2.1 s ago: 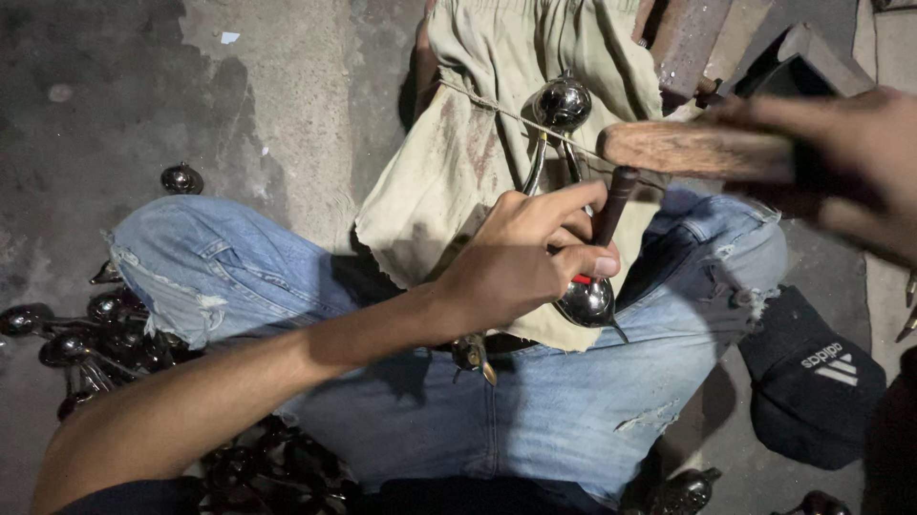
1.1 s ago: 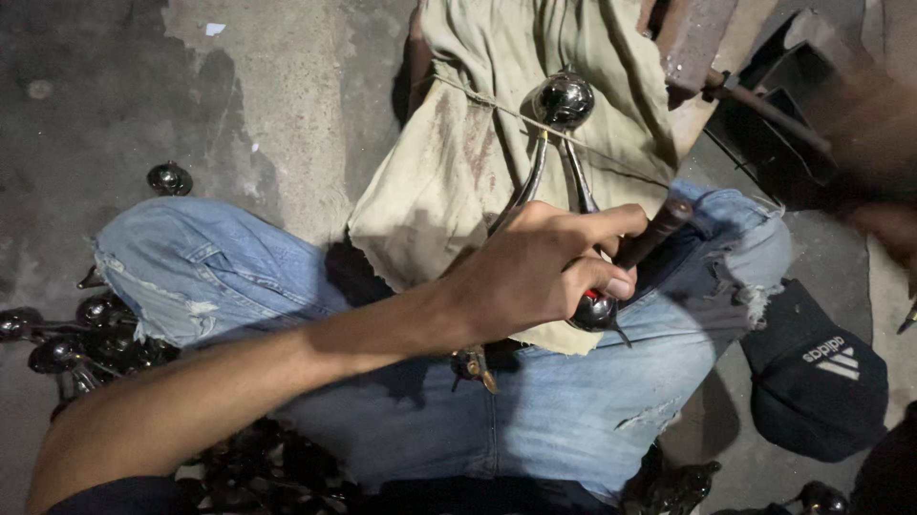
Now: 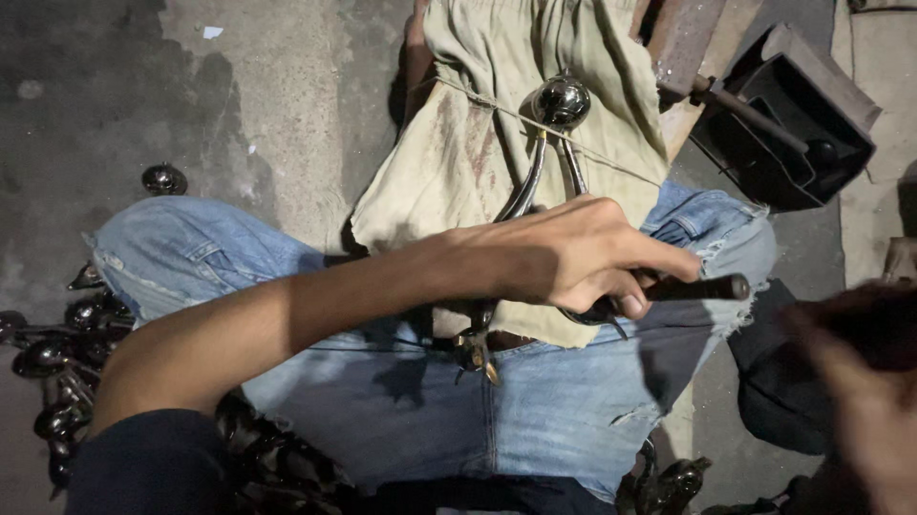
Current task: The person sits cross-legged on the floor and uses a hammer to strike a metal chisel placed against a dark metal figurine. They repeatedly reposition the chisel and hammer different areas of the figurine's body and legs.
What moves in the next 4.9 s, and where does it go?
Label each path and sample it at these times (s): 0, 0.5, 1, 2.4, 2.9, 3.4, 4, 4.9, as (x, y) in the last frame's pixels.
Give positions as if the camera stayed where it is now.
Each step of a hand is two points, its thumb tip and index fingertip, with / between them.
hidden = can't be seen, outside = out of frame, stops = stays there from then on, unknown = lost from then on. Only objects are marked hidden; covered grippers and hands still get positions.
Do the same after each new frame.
wooden mallet stick: (867, 326) (863, 370) (802, 395) (851, 228) (785, 182) (732, 178) (725, 185) (852, 306)
metal chisel: (685, 289) (681, 331) (661, 357) (632, 239) (626, 237) (608, 229) (605, 227) (691, 280)
left hand: (645, 292)/(696, 275) (642, 310)/(696, 316) (628, 331)/(671, 341) (577, 255)/(620, 230) (594, 252)/(616, 224) (595, 262)/(591, 234) (600, 254)/(604, 236) (649, 281)/(692, 287)
right hand: (823, 363)/(859, 305) (790, 357)/(845, 324) (777, 356)/(834, 339) (797, 258)/(854, 208) (778, 241)/(771, 168) (788, 208)/(746, 125) (755, 224)/(728, 121) (791, 304)/(867, 264)

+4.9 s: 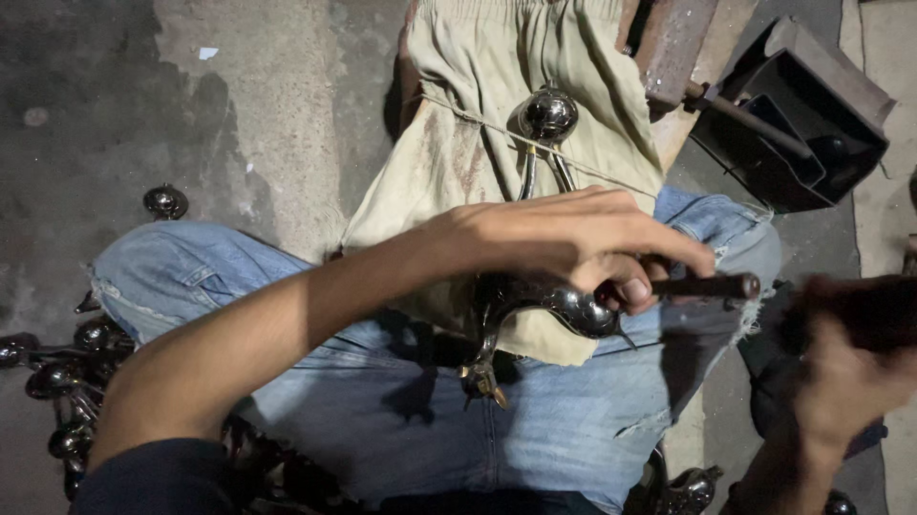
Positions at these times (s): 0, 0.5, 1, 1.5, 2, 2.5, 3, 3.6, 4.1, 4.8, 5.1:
wooden mallet stick: (867, 312) (861, 318) (832, 247) (780, 37) (687, 48) (681, 138) (729, 170) (703, 189) (692, 290) stops
metal chisel: (695, 288) (686, 277) (601, 199) (588, 196) (589, 199) (600, 210) (626, 222) (540, 192) (556, 366) (675, 308) (656, 304)
small red sleeve: hidden hidden (595, 275) (591, 272) (590, 269) (589, 272) (607, 283) (563, 290) (597, 468) (495, 442) (437, 428)
left hand: (652, 290)/(696, 295) (647, 278)/(701, 266) (608, 231)/(601, 154) (605, 240)/(588, 172) (609, 242)/(591, 175) (602, 241)/(602, 179) (623, 252)/(619, 198) (556, 233)/(556, 193) (540, 404)/(539, 373) (471, 355)/(456, 349) (494, 360)/(480, 321)
right hand: (802, 310)/(882, 267) (830, 327)/(849, 282) (744, 274)/(802, 220) (773, 107)/(801, 10) (709, 141)/(659, 59) (727, 156)/(687, 80) (747, 197)/(727, 118) (670, 237)/(723, 210) (576, 394)/(584, 351) (638, 287)/(714, 295) (627, 293)/(652, 287)

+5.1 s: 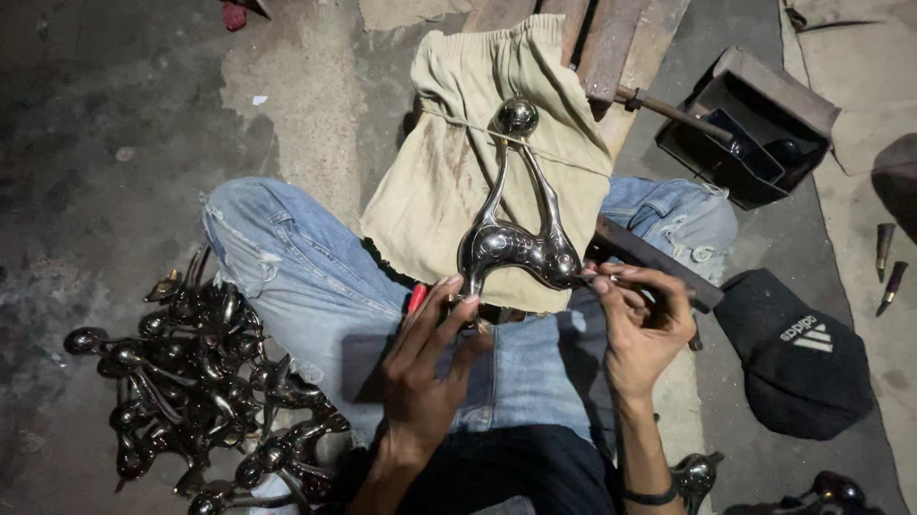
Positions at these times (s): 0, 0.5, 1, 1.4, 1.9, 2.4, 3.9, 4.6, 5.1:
metal chisel: (633, 286) (630, 293) (630, 299) (639, 292) (702, 300) (689, 295) (707, 290) (683, 282) (718, 325)
dark metal deer figurine: (516, 243) (518, 244) (518, 244) (518, 244) (507, 240) (438, 208) (512, 266) stops
left hand: (488, 335)/(473, 296) (487, 334)/(473, 299) (494, 333)/(476, 300) (500, 335)/(477, 294) (468, 315)/(449, 284) (431, 297)/(433, 272) (480, 333)/(434, 290) (480, 333)/(437, 289) (478, 331)/(442, 288)
right hand: (607, 278)/(629, 271) (602, 281)/(618, 272) (594, 284)/(605, 281) (605, 288)/(615, 281) (688, 287)/(693, 278) (672, 285)/(680, 279) (697, 274)/(702, 266) (673, 278)/(682, 243) (721, 335)/(712, 307)

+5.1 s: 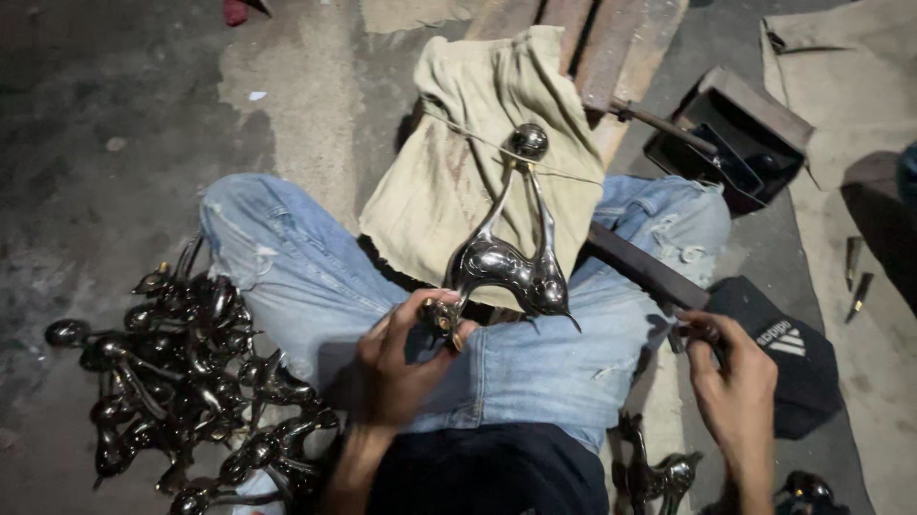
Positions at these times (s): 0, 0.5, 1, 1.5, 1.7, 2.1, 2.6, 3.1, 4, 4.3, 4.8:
metal chisel: (699, 329) (705, 403) hidden hidden hidden hidden (784, 261) (609, 180) (589, 164) (568, 139) (583, 176)
dark metal deer figurine: (509, 265) (536, 269) (713, 424) (715, 465) (676, 456) (668, 455) (716, 458) stops
dark metal deer figurine: (802, 496) (802, 496) (802, 496) (796, 510) (790, 505) (822, 493) (708, 344) (574, 302) (507, 258) (507, 260) (508, 252)
left hand: (471, 329)/(437, 285) (547, 294)/(508, 210) (726, 425)/(717, 282) outside/(722, 504) (643, 507)/(690, 494) outside/(659, 505) (622, 510)/(648, 496) (550, 417)/(524, 370) (515, 324)/(511, 303) (473, 305)/(443, 269) (460, 278)/(441, 256)
right hand: (702, 338)/(694, 311) (694, 406)/(703, 397) (742, 484)/(760, 476) (724, 458)/(733, 440) (723, 441)/(728, 419) (764, 432)/(786, 419) (734, 263)/(734, 272) (585, 189)/(581, 190) (565, 174)/(575, 154) (557, 156)/(566, 127) (580, 195)/(568, 158)

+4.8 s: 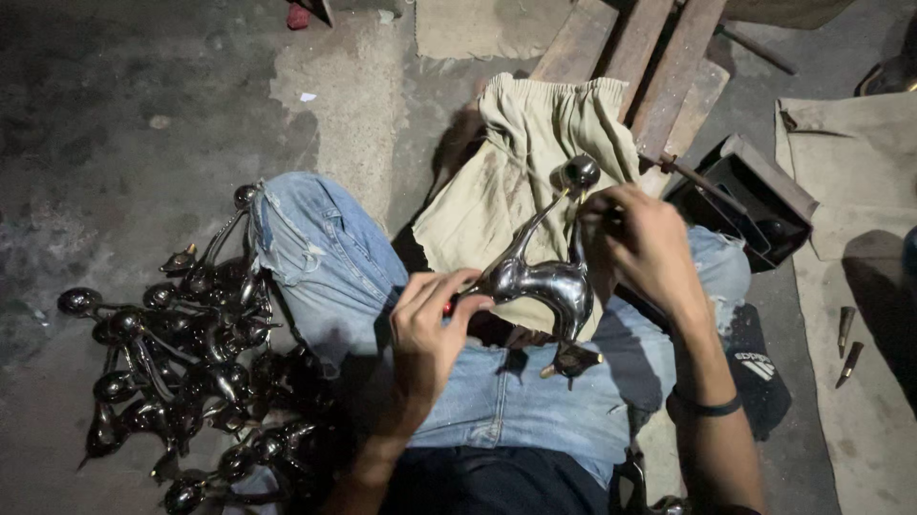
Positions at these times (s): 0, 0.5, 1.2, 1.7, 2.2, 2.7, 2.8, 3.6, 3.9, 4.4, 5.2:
metal chisel: (610, 216) (650, 248) (612, 264) (616, 268) (622, 267) (624, 267) (625, 268) (633, 271) (632, 271) (636, 288) (625, 306)
left hand: (487, 296)/(473, 273) (473, 303)/(456, 270) (539, 383)/(530, 345) (539, 380)/(529, 346) (542, 379)/(533, 347) stops
right hand: (605, 233)/(598, 197) (664, 248)/(640, 245) (586, 272)/(602, 254) (582, 270)/(596, 251) (588, 265)/(597, 251) (590, 263)/(602, 255) (590, 262)/(603, 256) (594, 268)/(608, 275) (593, 269)/(607, 272) (596, 278)/(601, 282) (594, 291)/(606, 278)

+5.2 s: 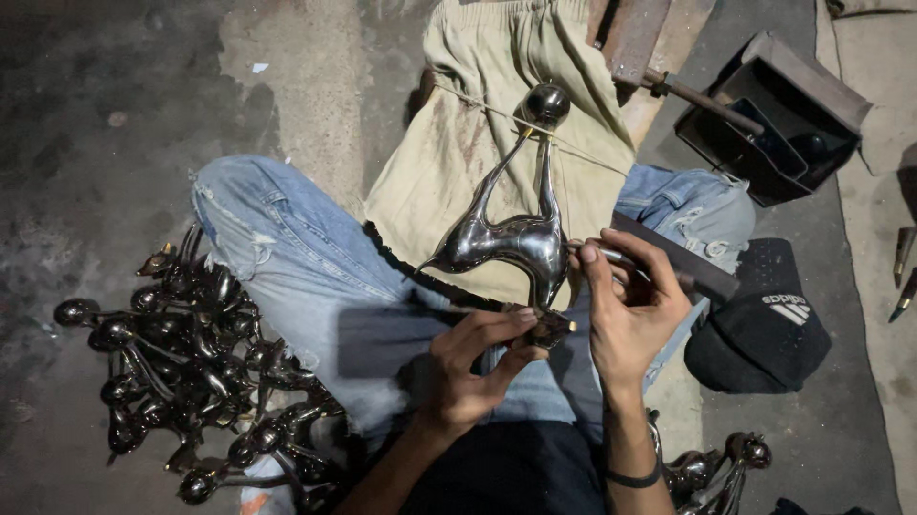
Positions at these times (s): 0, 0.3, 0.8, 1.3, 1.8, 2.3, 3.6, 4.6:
metal chisel: (628, 262) (627, 268) (626, 271) (632, 274) (636, 287) (634, 305) (628, 308) (629, 287)
right hand: (591, 249)/(605, 232) (589, 249)/(598, 245) (593, 250)/(599, 246) (593, 255)/(600, 250) (594, 267)/(603, 264) (587, 280)/(596, 276) (576, 299)/(580, 287) (591, 282)/(594, 262)

